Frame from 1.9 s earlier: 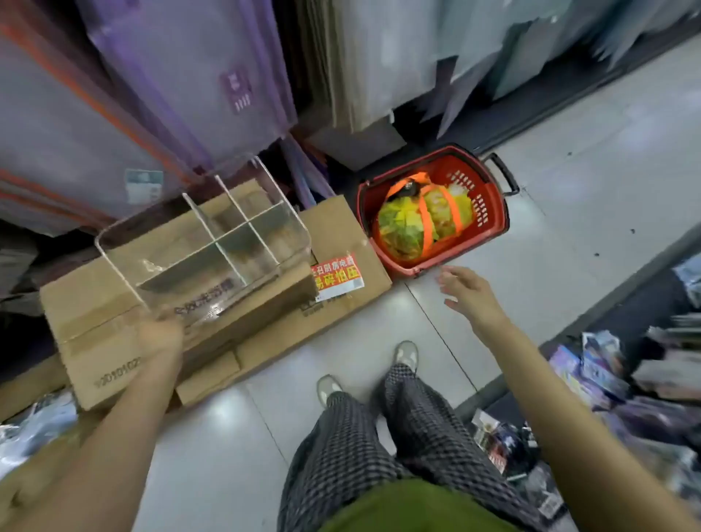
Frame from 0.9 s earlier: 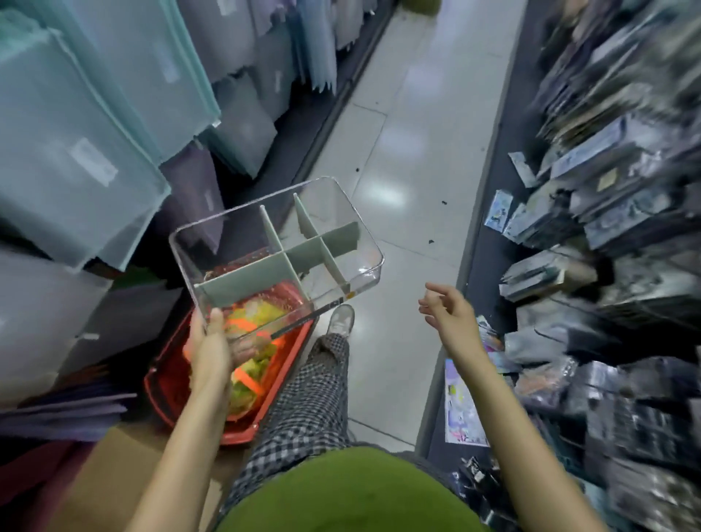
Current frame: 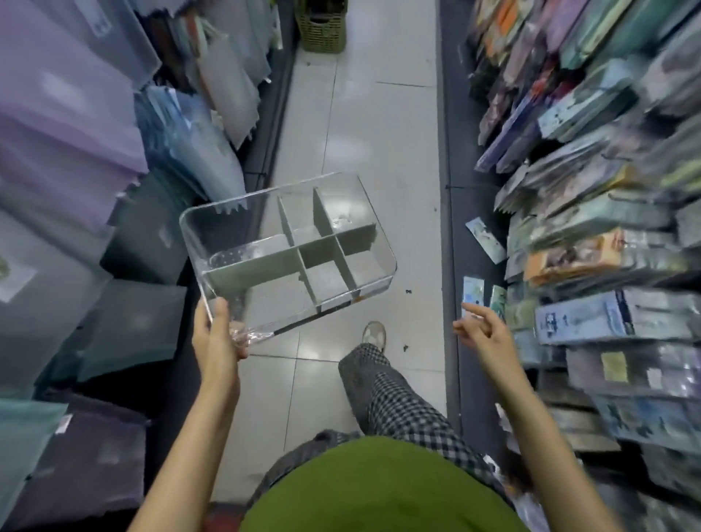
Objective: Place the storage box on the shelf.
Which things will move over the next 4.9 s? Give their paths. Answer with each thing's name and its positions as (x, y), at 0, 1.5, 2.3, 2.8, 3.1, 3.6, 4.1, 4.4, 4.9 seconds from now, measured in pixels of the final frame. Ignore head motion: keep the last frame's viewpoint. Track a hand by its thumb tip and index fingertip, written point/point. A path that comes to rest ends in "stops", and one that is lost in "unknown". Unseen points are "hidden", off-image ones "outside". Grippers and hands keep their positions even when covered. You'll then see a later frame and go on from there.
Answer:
clear divided storage box: (289, 256) outside outside outside outside outside outside outside outside
left hand: (219, 296)/(222, 285) outside outside outside outside outside outside outside outside
right hand: (464, 316)/(459, 305) outside outside outside outside outside outside outside outside

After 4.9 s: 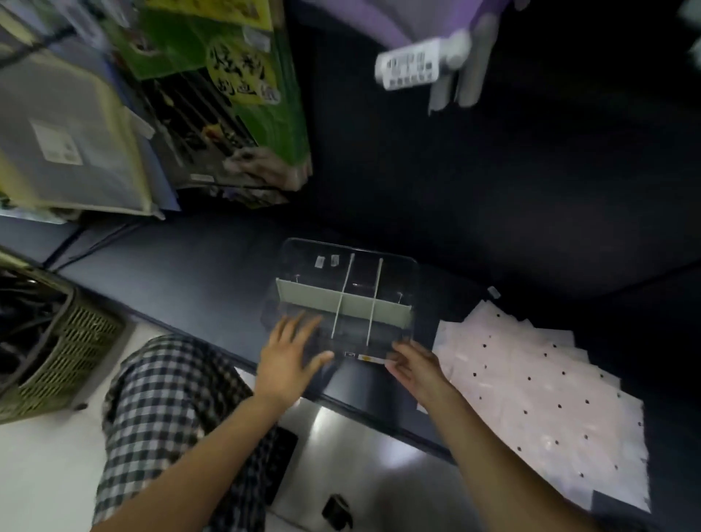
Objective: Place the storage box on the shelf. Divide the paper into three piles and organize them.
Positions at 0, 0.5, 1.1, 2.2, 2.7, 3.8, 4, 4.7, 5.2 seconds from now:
fanned pile of dotted bags: (542, 395) (542, 395) (566, 419) (688, 491) stops
large dotted bag: hidden hidden hidden (663, 458) (514, 443) (450, 398) stops
small dotted bag: hidden hidden hidden hidden hidden (586, 487) (561, 454) (529, 423) (553, 423)
large dotted bag: hidden hidden hidden hidden hidden hidden hidden (639, 453) (551, 458)
left hand: (335, 349)/(317, 316) (353, 372)/(345, 332) (412, 402)/(406, 364) (490, 457)/(472, 405) (473, 424)/(462, 380) (535, 446)/(518, 390) (507, 423)/(524, 400) (489, 405)/(478, 370) (503, 376)/(490, 383)
right hand: (389, 347)/(398, 341) (377, 337)/(383, 333) (464, 413)/(459, 386) (650, 470)/(637, 462) (508, 401)/(502, 400) (587, 446)/(580, 442) (547, 394)/(542, 369) (663, 455)/(645, 462) (556, 448)/(540, 431)

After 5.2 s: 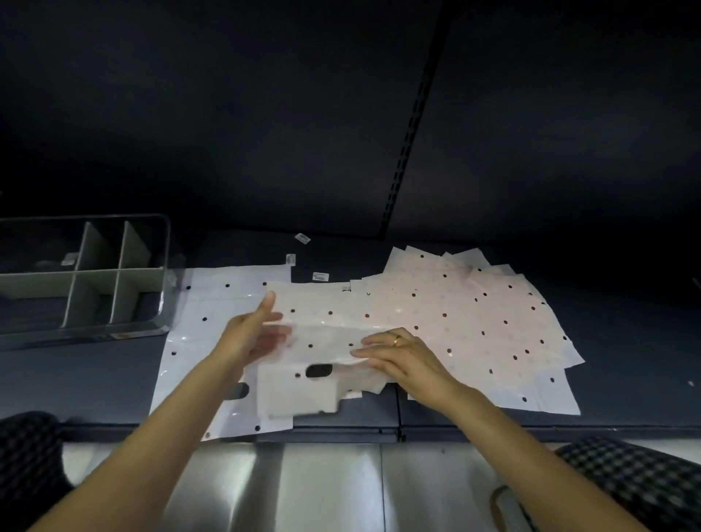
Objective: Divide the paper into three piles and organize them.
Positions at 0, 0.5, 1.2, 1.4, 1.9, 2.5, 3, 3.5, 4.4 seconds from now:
small dotted bag: (318, 305) (318, 305) (318, 305) (305, 335) (340, 352) (355, 342) (352, 347) stops
large dotted bag: (334, 360) (323, 353) (238, 341) (220, 356) (219, 352) (219, 352) (219, 352) (219, 352) hidden
large dotted bag: hidden hidden hidden hidden hidden hidden (475, 344) (331, 384) (238, 354)
left hand: (277, 293)/(285, 316) (287, 376)/(261, 366) (201, 362)/(202, 346) (171, 365)/(172, 353) (226, 389)/(207, 349) (343, 407)/(342, 358) (362, 411)/(346, 368) (269, 339)/(266, 330) (259, 335)/(250, 314)
right hand: (368, 359)/(352, 350) (380, 348)/(398, 348) (302, 317)/(301, 307) (314, 357)/(317, 328) (382, 376)/(382, 340) (459, 351)/(483, 328) (444, 340)/(445, 354) (420, 333)/(420, 328) (415, 333)/(429, 346)

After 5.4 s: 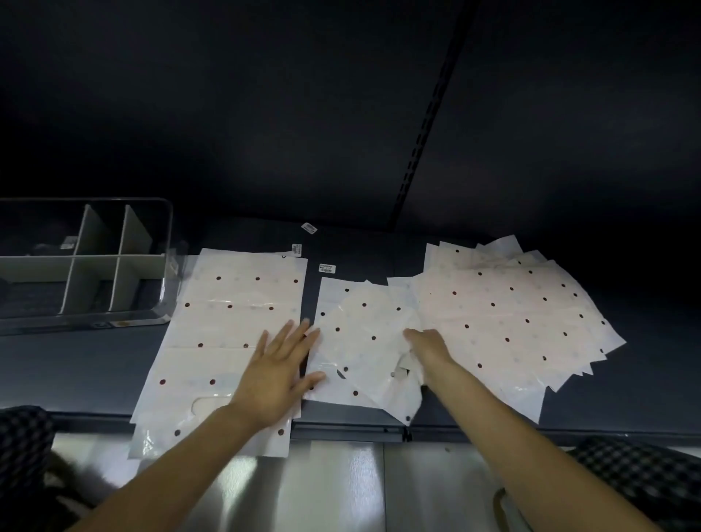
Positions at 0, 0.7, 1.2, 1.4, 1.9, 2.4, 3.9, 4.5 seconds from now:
small dotted bag: (370, 346) (360, 355) (362, 354) (362, 354) (362, 354) (362, 354) hidden hidden
large dotted bag: hidden hidden (503, 325) (472, 324) (339, 383) (227, 349) (229, 342) (229, 342)
small dotted bag: hidden hidden hidden hidden hidden (518, 325) (354, 355) (359, 352)
left hand: (323, 371)/(315, 323) (304, 357)/(363, 338) (323, 445)/(355, 363) (362, 411)/(365, 336) (299, 307)/(302, 318) (203, 284)/(189, 293) (328, 337)/(318, 319) (363, 385)/(372, 353)
right hand: (406, 334)/(407, 336) (457, 343)/(490, 319) (484, 329)/(480, 351) (440, 322)/(437, 332) (404, 316)/(402, 316) (516, 352)/(515, 350) (385, 342)/(393, 326) (489, 349)/(508, 334)

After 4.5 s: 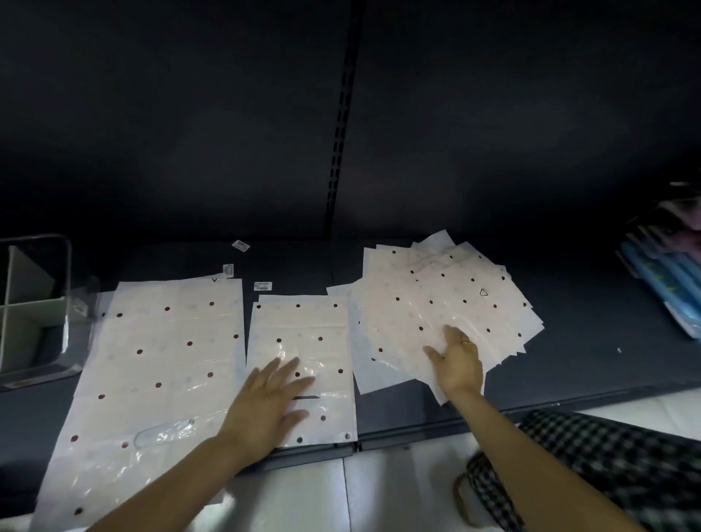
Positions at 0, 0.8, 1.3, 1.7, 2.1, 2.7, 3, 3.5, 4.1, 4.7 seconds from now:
large dotted bag: hidden (427, 327) (274, 345) (180, 376) (167, 384) (152, 383) (152, 383) (152, 383) (152, 383) hidden
small dotted bag: hidden hidden hidden (462, 300) (455, 304) (313, 373) (298, 371) (290, 384) stops
large dotted bag: hidden hidden hidden hidden hidden hidden hidden (396, 328) (244, 360) (144, 402)
left hand: (307, 404)/(315, 368) (310, 407)/(315, 373) (238, 343)/(227, 304) (116, 364)/(139, 347) (121, 374)/(118, 347) (266, 362)/(273, 336) (237, 344)/(245, 321) (262, 337)/(261, 315) (160, 352)/(171, 318) (138, 378)/(118, 365)
right hand: (430, 345)/(447, 327) (422, 329)/(417, 337) (280, 411)/(266, 393) (434, 340)/(449, 319) (448, 324)/(446, 330) (330, 305)/(328, 320) (415, 342)/(435, 324) (422, 311)/(414, 318) (341, 343)/(343, 321) (429, 320)/(430, 322)

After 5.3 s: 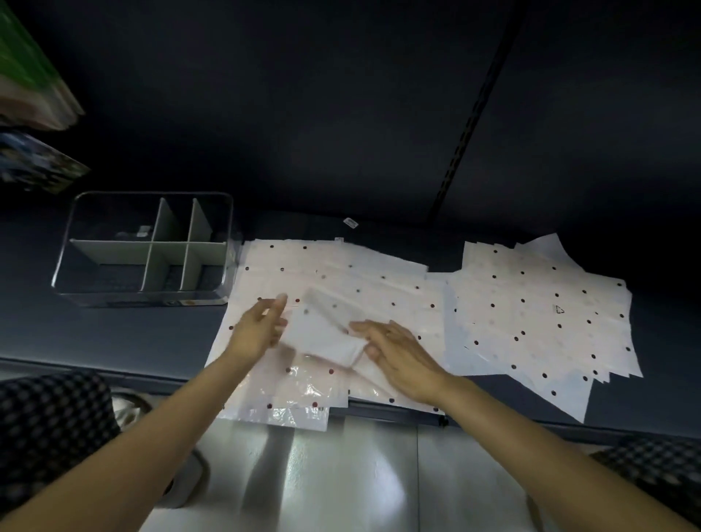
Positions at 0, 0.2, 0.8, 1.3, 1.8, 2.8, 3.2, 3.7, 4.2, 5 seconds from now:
large dotted bag: (356, 318) (338, 351) (289, 333) (289, 326) (289, 326) hidden hidden hidden hidden hidden
large dotted bag: (548, 313) (548, 313) (548, 313) (555, 317) (514, 343) (282, 330) stops
small dotted bag: hidden hidden hidden hidden hidden (526, 320) (416, 308) (395, 354) (399, 333) (402, 338)
left hand: (286, 298)/(286, 308) (298, 328)/(290, 299) (238, 345)/(233, 329) (304, 364)/(305, 331) (379, 353)/(372, 315) (235, 295)/(231, 272) (379, 327)/(378, 315) (368, 337)/(383, 335) (391, 340)/(395, 315) (393, 391)/(399, 354)
right hand: (368, 344)/(350, 324) (362, 362)/(350, 345) (534, 353)/(535, 357) (512, 338)/(521, 327) (440, 294)/(440, 303) (519, 334)/(515, 335) (416, 328)/(408, 323) (384, 342)/(381, 297) (428, 311)/(427, 328) (510, 337)/(520, 323)

